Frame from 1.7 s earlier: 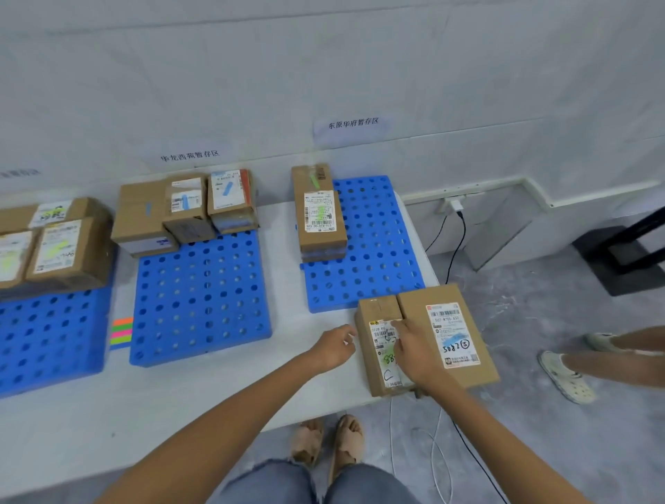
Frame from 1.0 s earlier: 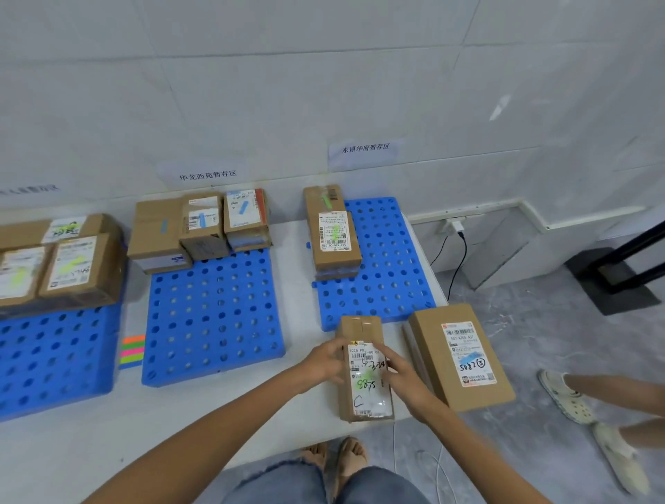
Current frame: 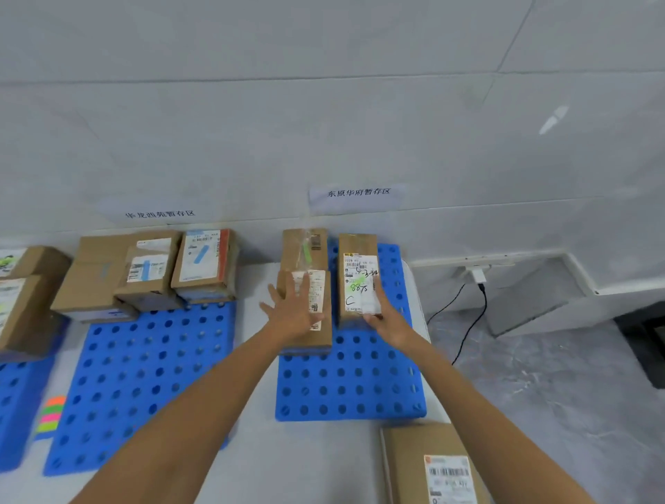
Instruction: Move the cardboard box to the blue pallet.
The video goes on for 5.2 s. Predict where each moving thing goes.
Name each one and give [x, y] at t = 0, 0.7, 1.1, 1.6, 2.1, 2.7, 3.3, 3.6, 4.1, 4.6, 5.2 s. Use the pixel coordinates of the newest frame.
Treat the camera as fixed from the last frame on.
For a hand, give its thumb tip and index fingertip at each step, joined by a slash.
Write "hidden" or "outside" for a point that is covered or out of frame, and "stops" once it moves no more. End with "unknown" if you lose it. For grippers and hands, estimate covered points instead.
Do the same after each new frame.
narrow box with green-marked white label: [359, 279] [352, 260] stops
large box with blue-marked white label: [433, 470] [433, 470] [433, 470] [409, 479] [290, 480] [115, 406] [103, 363] [81, 369] [69, 371] stops
left hand: [323, 312]/[305, 272] [324, 306]/[301, 266] [345, 417]/[334, 372] outside outside [34, 453]/[34, 423] [26, 411]/[29, 367] outside outside outside outside
right hand: [365, 317]/[373, 277] [381, 285]/[387, 255] [485, 437]/[478, 422] outside/[446, 503] outside [101, 457]/[84, 428] [90, 407]/[84, 370] [45, 402]/[29, 381] outside outside outside

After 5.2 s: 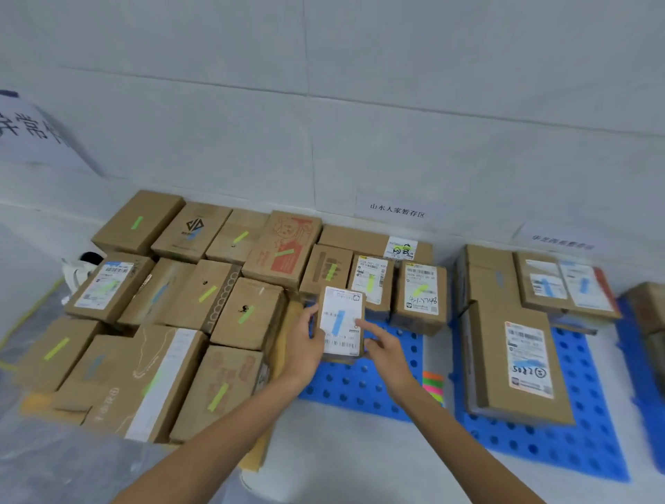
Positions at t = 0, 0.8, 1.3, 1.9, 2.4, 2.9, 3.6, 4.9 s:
small box with white label and blue sticker: [341, 323] outside [641, 392] [564, 359] [578, 355] [571, 349] stops
box with yellow sticker and side label: [220, 395] [220, 395] [220, 395] [220, 395] [220, 395] [220, 395] [248, 393] [325, 339]
left hand: [321, 325]/[322, 306] outside [658, 395]/[652, 381] [549, 374]/[531, 324] [549, 376]/[530, 332] [392, 400]/[378, 374] [233, 409]/[220, 374] [302, 345]/[310, 328]
right hand: [368, 341]/[356, 323] outside outside [604, 398]/[597, 361] [612, 389]/[596, 353] [498, 398]/[479, 404] [257, 412]/[254, 378] [345, 360]/[344, 328]

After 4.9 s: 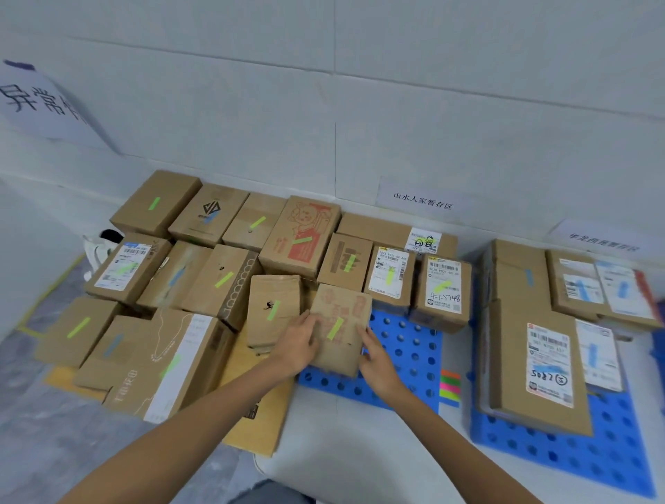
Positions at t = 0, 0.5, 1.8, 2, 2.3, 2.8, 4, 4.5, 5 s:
box with black mark and green sticker: [274, 311] [279, 309] [444, 327] [585, 398] outside outside outside outside outside
left hand: [314, 336]/[323, 320] [271, 317]/[270, 288] [419, 351]/[429, 332] [582, 430]/[600, 407] outside outside outside outside outside
right hand: [358, 354]/[357, 321] [320, 320]/[314, 295] [488, 377]/[488, 349] outside outside outside outside outside outside

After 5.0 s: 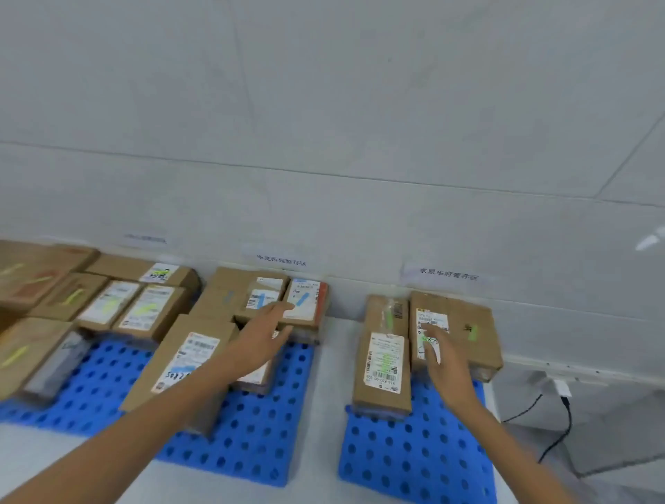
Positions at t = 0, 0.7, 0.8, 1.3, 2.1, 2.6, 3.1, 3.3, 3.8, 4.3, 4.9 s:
large box with white tape stripe: outside outside outside outside outside outside outside outside [64, 484] outside [451, 480]
left hand: [290, 325]/[295, 305] outside outside outside outside outside outside outside [5, 467]/[14, 441] [219, 494]/[238, 466] [419, 460]/[427, 437]
right hand: [426, 343]/[419, 329] outside outside outside outside outside outside outside outside outside [493, 481]/[485, 456]

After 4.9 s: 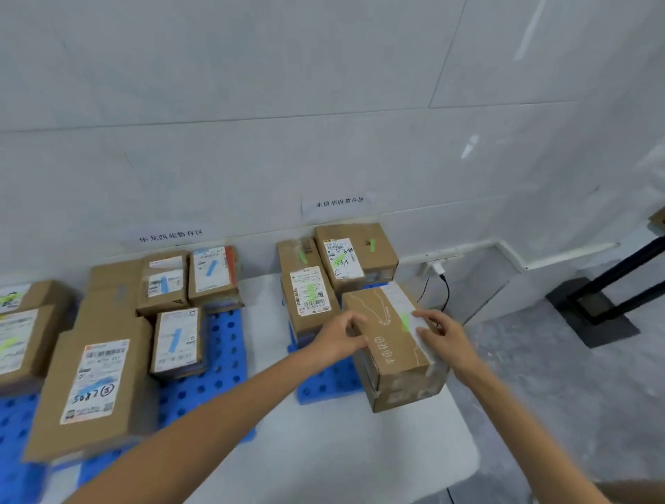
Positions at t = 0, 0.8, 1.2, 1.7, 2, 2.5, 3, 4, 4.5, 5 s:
large box with white tape stripe: [394, 344] [368, 322] [374, 322] stops
left hand: [369, 340]/[370, 322] [341, 325]/[326, 300] [296, 326]/[299, 314] outside outside outside outside outside outside outside
right hand: [420, 330]/[411, 316] [397, 334]/[389, 307] [369, 312]/[365, 301] outside outside outside outside outside outside outside

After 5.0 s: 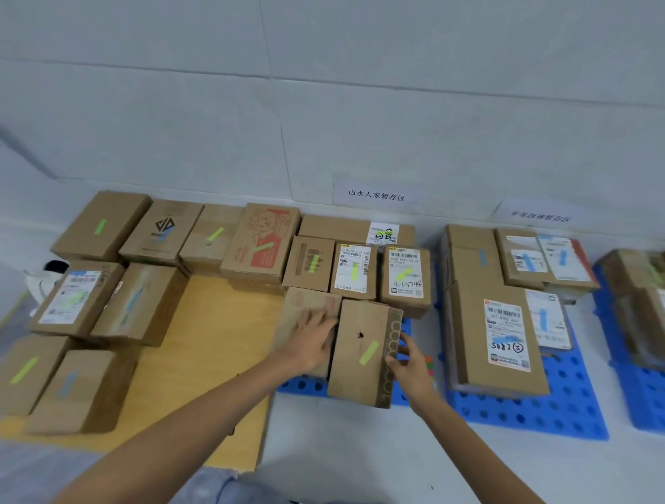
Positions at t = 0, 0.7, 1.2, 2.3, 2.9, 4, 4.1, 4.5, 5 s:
box with red cartoon print: [261, 244] [261, 244] [265, 245] [235, 283] [432, 307] outside outside outside outside
left hand: [325, 344]/[340, 314] [245, 273]/[252, 254] [220, 266]/[222, 253] [190, 265]/[184, 269] [422, 336]/[402, 295] outside outside outside outside
right hand: [387, 356]/[395, 333] [333, 293]/[330, 273] [259, 267]/[265, 256] [237, 312]/[244, 288] [512, 394]/[519, 359] outside outside outside outside

